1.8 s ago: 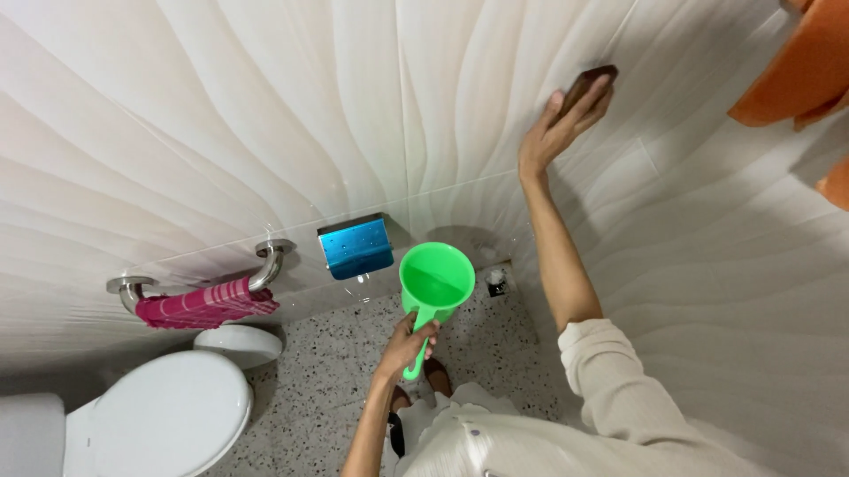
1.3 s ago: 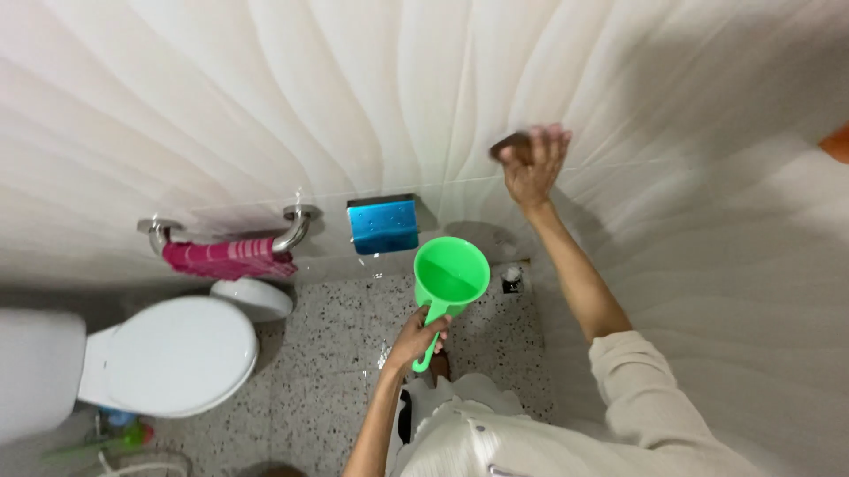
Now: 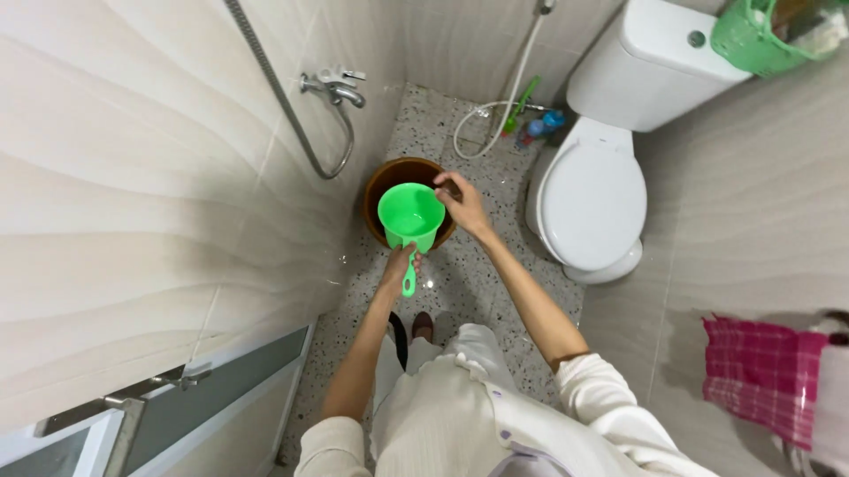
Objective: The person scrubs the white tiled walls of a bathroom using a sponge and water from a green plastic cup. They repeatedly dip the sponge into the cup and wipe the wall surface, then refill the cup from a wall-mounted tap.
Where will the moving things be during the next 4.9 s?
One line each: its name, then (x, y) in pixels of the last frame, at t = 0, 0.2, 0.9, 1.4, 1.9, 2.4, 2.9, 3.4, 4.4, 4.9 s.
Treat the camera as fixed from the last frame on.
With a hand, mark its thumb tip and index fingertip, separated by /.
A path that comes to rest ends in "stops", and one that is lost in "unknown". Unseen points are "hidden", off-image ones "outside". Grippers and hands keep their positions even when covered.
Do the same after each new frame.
green plastic cup with handle: (411, 219) (389, 178) (390, 106) (383, 111) (382, 117) (383, 117) (380, 118) stops
brown scrubbing sponge: (450, 191) (387, 109) (381, 17) (372, 32) (442, 92) (382, 47) (382, 42) (383, 45) (380, 50) (380, 53)
chrome tap lever: (344, 74) (344, 74) (343, 60) (331, 60) (331, 60) (331, 60) (325, 66) (324, 63) (317, 59) (317, 59)
left hand: (416, 241)/(420, 246) (398, 199)/(402, 205) (406, 131)/(410, 142) (398, 131)/(403, 142) (397, 136)/(405, 149) (403, 139)/(410, 143) (394, 141)/(399, 150) stops
right hand: (435, 190)/(438, 181) (366, 110)/(364, 86) (347, 58)/(338, 50) (353, 56)/(339, 20) (421, 99)/(422, 82) (361, 63)/(346, 29) (333, 61)/(320, 47) (332, 59)/(318, 43) (331, 59)/(314, 38) (332, 63)/(309, 33)

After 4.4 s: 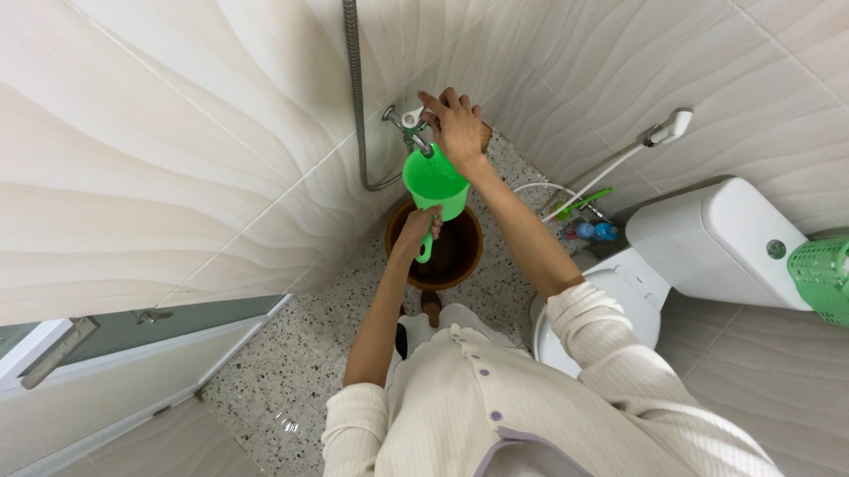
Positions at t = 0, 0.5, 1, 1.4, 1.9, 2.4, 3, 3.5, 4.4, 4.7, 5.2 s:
brown scrubbing sponge: (472, 131) (471, 133) (471, 135) (470, 136) (471, 138) (471, 140) (471, 143) (470, 144) (469, 146) (470, 148) (452, 162)
right hand: (425, 117)/(419, 93) (425, 119)/(417, 88) (425, 121)/(416, 86) (425, 122)/(416, 86) (426, 124)/(415, 86) (428, 125)/(416, 86) (432, 126)/(417, 87) (433, 129)/(417, 88) (431, 131)/(415, 90) (428, 134)/(418, 92) (429, 164)/(433, 134)

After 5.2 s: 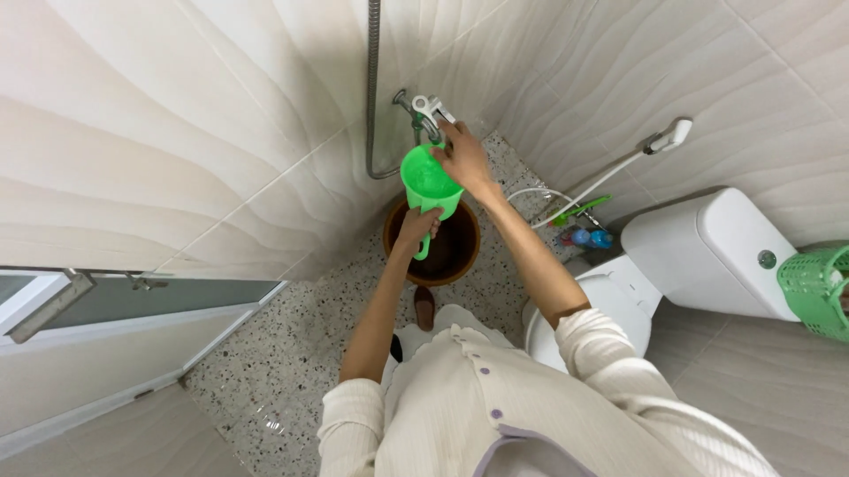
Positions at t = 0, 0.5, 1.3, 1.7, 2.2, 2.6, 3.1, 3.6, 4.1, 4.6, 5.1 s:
green plastic cup with handle: (432, 182) (371, 277) outside outside outside outside outside outside outside outside outside
brown scrubbing sponge: (458, 151) (428, 247) outside outside outside outside outside outside outside outside outside
left hand: (442, 209)/(438, 217) (378, 306)/(377, 315) outside outside outside outside outside outside outside outside outside
right hand: (434, 152)/(441, 123) (413, 234)/(414, 240) outside unknown

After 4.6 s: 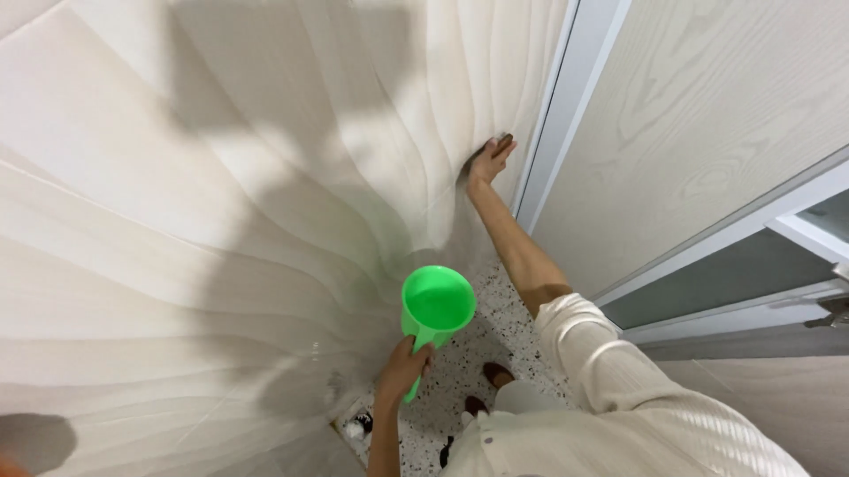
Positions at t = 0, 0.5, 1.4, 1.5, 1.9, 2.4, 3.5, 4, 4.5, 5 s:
green plastic cup with handle: (436, 305) (462, 277) (472, 260) (466, 259) (462, 264) (458, 273) (426, 295) (407, 315) (391, 345) (395, 331)
brown scrubbing sponge: (492, 151) (523, 52) outside (414, 25) (489, 68) (481, 142) (510, 136) (434, 103) (360, 226) (447, 309)
left hand: (432, 346)/(432, 354) (456, 313)/(453, 322) (467, 297)/(464, 306) (465, 296)/(461, 305) (460, 299)/(459, 306) (458, 303)/(456, 313) (437, 329)/(439, 338) (416, 355)/(418, 362) (395, 394)/(397, 398) (412, 379)/(397, 366)
right hand: (480, 137)/(506, 126) (503, 57)/(541, 30) outside (409, 29)/outside (483, 65)/(518, 33) (474, 142)/(501, 119) (498, 129)/(530, 122) (408, 130)/(438, 96) (363, 222)/(367, 212) (435, 285)/(415, 288)

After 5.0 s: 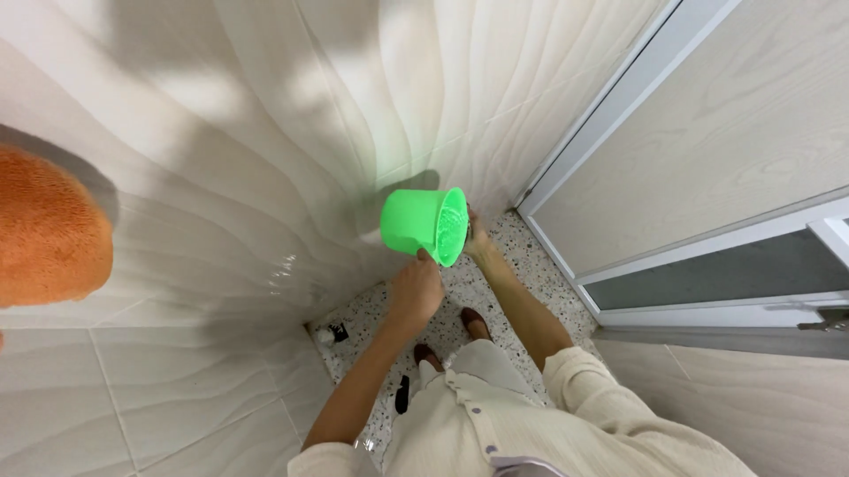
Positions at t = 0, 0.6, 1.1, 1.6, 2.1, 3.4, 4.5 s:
green plastic cup with handle: (427, 225) (401, 271) (373, 296) (361, 299) (375, 286) (428, 260) (478, 219)
brown scrubbing sponge: (470, 225) (497, 21) (444, 79) (448, 119) (413, 22) (538, 91) (591, 107)
left hand: (433, 273)/(420, 259) (399, 309)/(396, 321) (378, 334)/(380, 343) (366, 336)/(369, 344) (379, 319)/(380, 329) (429, 293)/(428, 303) (477, 250)/(478, 257)
right hand: (465, 199)/(445, 197) (490, 3)/outside (391, 93)/(404, 77) (418, 124)/(454, 108) (388, 48)/(425, 17) (522, 86)/(560, 80) (592, 91)/(610, 102)

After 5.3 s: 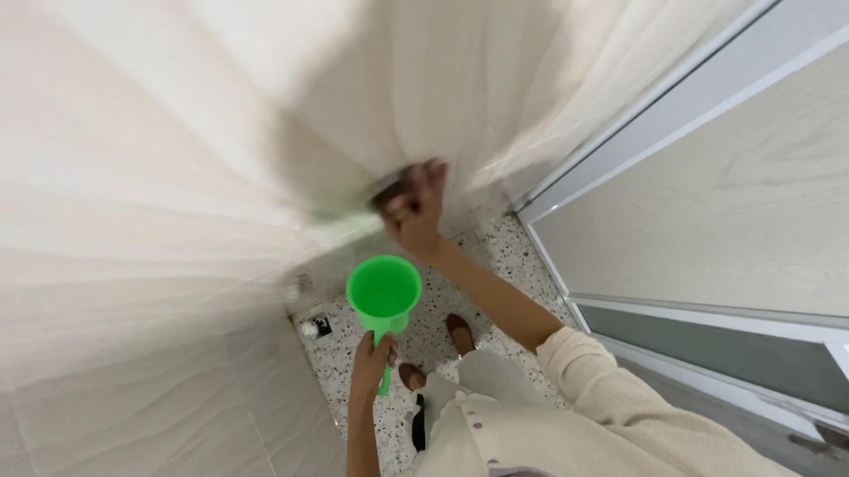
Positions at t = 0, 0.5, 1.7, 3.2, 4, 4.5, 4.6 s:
green plastic cup with handle: (383, 295) (311, 341) (185, 408) (257, 419) (279, 416) (227, 457) (221, 462)
brown scrubbing sponge: (402, 189) (171, 269) (276, 319) (275, 257) (143, 327) (18, 380) outside
left hand: (389, 332)/(391, 340) (327, 381)/(332, 387) (233, 449)/(216, 442) (277, 459)/(285, 458) (314, 452)/(320, 446) outside outside
right hand: (387, 196)/(421, 193) (179, 259)/(136, 279) (246, 308)/(246, 318) (274, 239)/(239, 274) (160, 325)/(119, 344) (52, 376)/(9, 398) (2, 372)/outside

